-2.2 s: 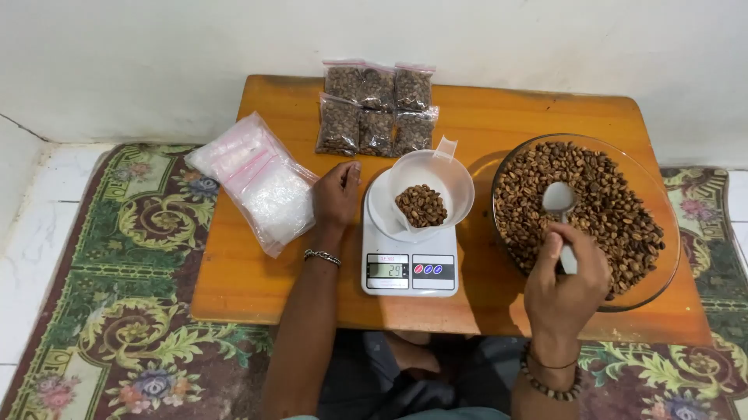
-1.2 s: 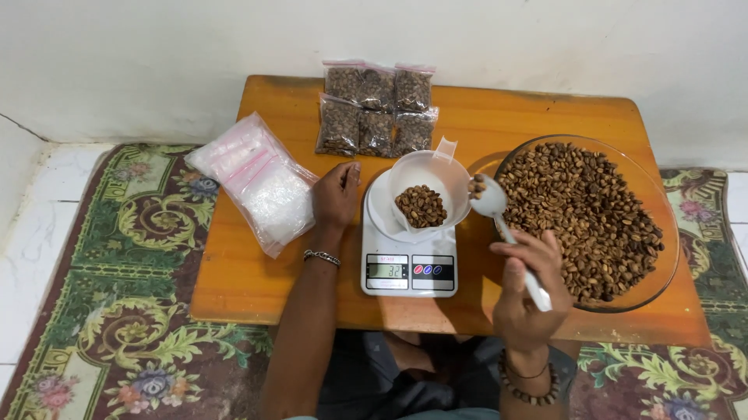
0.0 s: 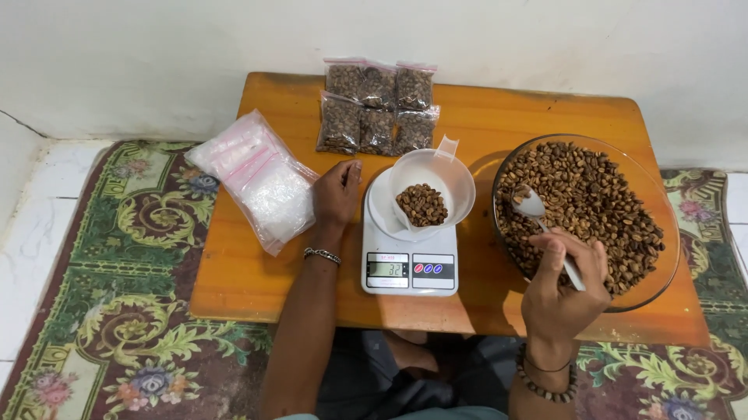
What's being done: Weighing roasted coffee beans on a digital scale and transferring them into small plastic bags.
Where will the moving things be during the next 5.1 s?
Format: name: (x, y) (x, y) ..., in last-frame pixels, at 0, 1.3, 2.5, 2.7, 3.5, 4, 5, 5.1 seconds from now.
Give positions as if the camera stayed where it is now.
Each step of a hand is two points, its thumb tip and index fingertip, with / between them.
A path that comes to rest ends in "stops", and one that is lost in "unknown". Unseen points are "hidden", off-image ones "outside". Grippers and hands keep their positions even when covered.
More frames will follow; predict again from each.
metal spoon: (543, 226) (532, 223) (481, 225) (481, 225) (559, 224) (542, 228) (527, 223) (505, 222)
left hand: (356, 163)/(362, 165) (355, 163)/(360, 163) (357, 167)/(357, 163) (358, 167)/(357, 164) (352, 165)/(351, 152) (309, 213)/(311, 213) (307, 221)/(292, 205) (305, 221)/(296, 206)
right hand: (568, 237)/(540, 235) (536, 234)/(523, 230) (487, 254)/(480, 246) (486, 256)/(479, 247) (562, 242)/(557, 230) (550, 240)/(544, 233) (532, 254)/(524, 244) (508, 256)/(501, 248)

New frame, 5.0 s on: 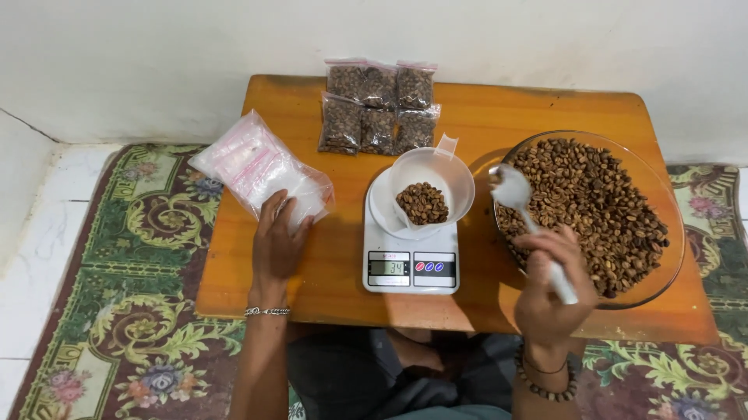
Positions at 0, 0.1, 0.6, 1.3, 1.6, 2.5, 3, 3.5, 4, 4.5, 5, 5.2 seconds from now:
metal spoon: (527, 218) (505, 218) (540, 218) (526, 224) (546, 211) stops
translucent plastic measuring cup: (430, 188) (430, 188) (430, 188) (430, 188) (430, 188) (430, 188) (430, 188) (430, 188) (430, 188) (427, 195) (449, 203) (449, 197)
small clear zip bag: hidden hidden (287, 208) (291, 234) (352, 262) (408, 281) (435, 292) (431, 283) (418, 272) (414, 265) (421, 271) (423, 269)
pack of empty zip bags: (262, 171) (262, 171) (266, 173) (277, 184) stops
left hand: (310, 218)/(295, 203) (308, 218)/(299, 204) (303, 209)/(302, 210) (250, 228)/(262, 229) (309, 258)/(325, 236) (366, 272)/(376, 270) (422, 286)/(422, 269) (420, 289)/(419, 284) (404, 283)/(401, 277) (400, 277)/(399, 274) (406, 268)/(402, 266) (406, 269)/(407, 265)
right hand: (534, 251)/(526, 241) (510, 253)/(503, 245) (544, 226)/(531, 220) (499, 242)/(543, 216) (488, 309)/(479, 302) (432, 305)/(430, 299) (441, 293)/(452, 300) (441, 286)/(441, 287) (450, 226)/(463, 214) (457, 200)/(469, 196) (489, 216)/(497, 235) (492, 214)/(497, 234)

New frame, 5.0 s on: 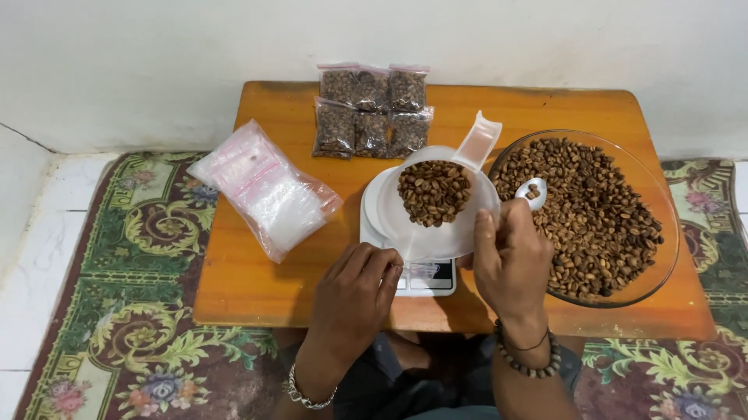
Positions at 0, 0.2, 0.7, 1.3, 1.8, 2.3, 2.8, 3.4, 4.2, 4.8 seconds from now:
translucent plastic measuring cup: (438, 201) (439, 195) (430, 192) (433, 190) (433, 189) (432, 190) (430, 191) (428, 196) (424, 216) (435, 184)
small clear zip bag: (414, 270) (415, 267) (416, 267) (417, 264) (418, 262) (417, 265) (417, 265) (416, 260) (402, 246) (390, 235)
left hand: (398, 267)/(395, 265) (398, 268)/(399, 265) (400, 267)/(400, 259) (401, 262)/(400, 258) (402, 262)/(399, 256) (403, 262)/(400, 258) (402, 263)/(401, 257) (404, 263)/(401, 258) (401, 266)/(395, 252) (384, 257)/(381, 252)
right hand: (479, 212)/(489, 231) (483, 211)/(489, 230) (477, 214)/(483, 233) (480, 216)/(485, 233) (480, 220)/(485, 231) (478, 226)/(482, 232) (478, 231)/(482, 229) (472, 236)/(478, 235) (465, 252)/(483, 262) (465, 201)/(483, 170)

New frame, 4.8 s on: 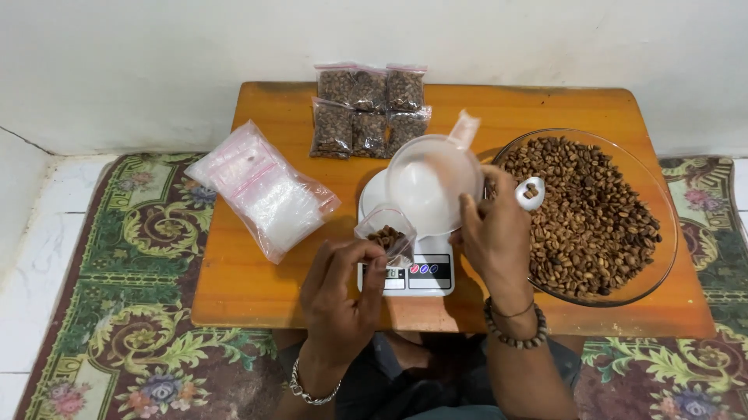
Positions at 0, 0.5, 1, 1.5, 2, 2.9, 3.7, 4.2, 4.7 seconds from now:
translucent plastic measuring cup: (432, 184) (419, 195) stops
small clear zip bag: (387, 236) (396, 239) (416, 263) (419, 278) (423, 278) (425, 282) (425, 287) (400, 269) (329, 163)
left hand: (382, 257)/(378, 252) (393, 261)/(390, 256) (405, 267)/(386, 241) (398, 265)/(398, 259) (396, 266)/(392, 260) (417, 274)/(414, 269) (422, 278)/(417, 270) (397, 295)/(380, 240) (341, 175)/(312, 154)
right hand: (462, 201)/(479, 171) (460, 208)/(474, 178) (438, 267)/(427, 251) (462, 266)/(449, 255) (465, 266)/(454, 257) (438, 278)/(435, 263) (442, 274)/(438, 267) (474, 270)/(471, 240) (554, 221)/(553, 210)

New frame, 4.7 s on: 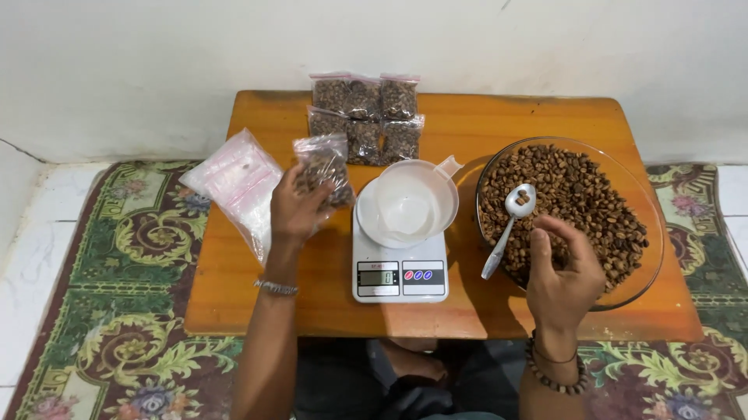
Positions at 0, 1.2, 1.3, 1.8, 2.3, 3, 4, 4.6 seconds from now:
metal spoon: (511, 224) (511, 224) (511, 224) (511, 224) (525, 221) (527, 230) (567, 222) (535, 226)
small clear zip bag: (324, 171) (404, 130) stops
left hand: (336, 183)/(307, 163) (385, 147)/(392, 124) (386, 141)/(392, 120) (305, 142)/(309, 134) (333, 183)/(330, 166) (339, 184)/(342, 173) (348, 189)/(348, 177) (363, 188)/(360, 184)
right hand: (544, 228)/(543, 217) (541, 229)/(535, 216) (543, 228)/(536, 216) (524, 245)/(521, 233) (523, 263)/(526, 256) (551, 230)/(542, 225) (567, 238)/(567, 229) (551, 242)/(552, 234)

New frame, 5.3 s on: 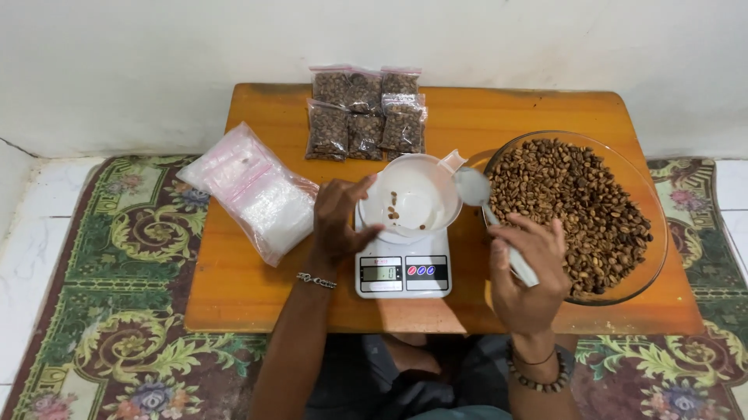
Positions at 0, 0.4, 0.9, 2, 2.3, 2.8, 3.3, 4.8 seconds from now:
metal spoon: (489, 216) (553, 218) (539, 224) (548, 218) (524, 221) (501, 217) (534, 210) (465, 217)
left hand: (386, 231)/(375, 177) (405, 225)/(389, 206) (403, 222)/(382, 214) (358, 176)/(352, 159) (357, 174)/(351, 160) (359, 179)/(353, 165) (358, 174)/(357, 166) (360, 174)/(359, 170)
right hand: (496, 237)/(490, 229) (547, 237)/(548, 227) (548, 240)/(545, 235) (548, 232)/(539, 223) (534, 234)/(523, 228) (507, 247)/(505, 238) (533, 231)/(527, 226) (479, 238)/(465, 227)

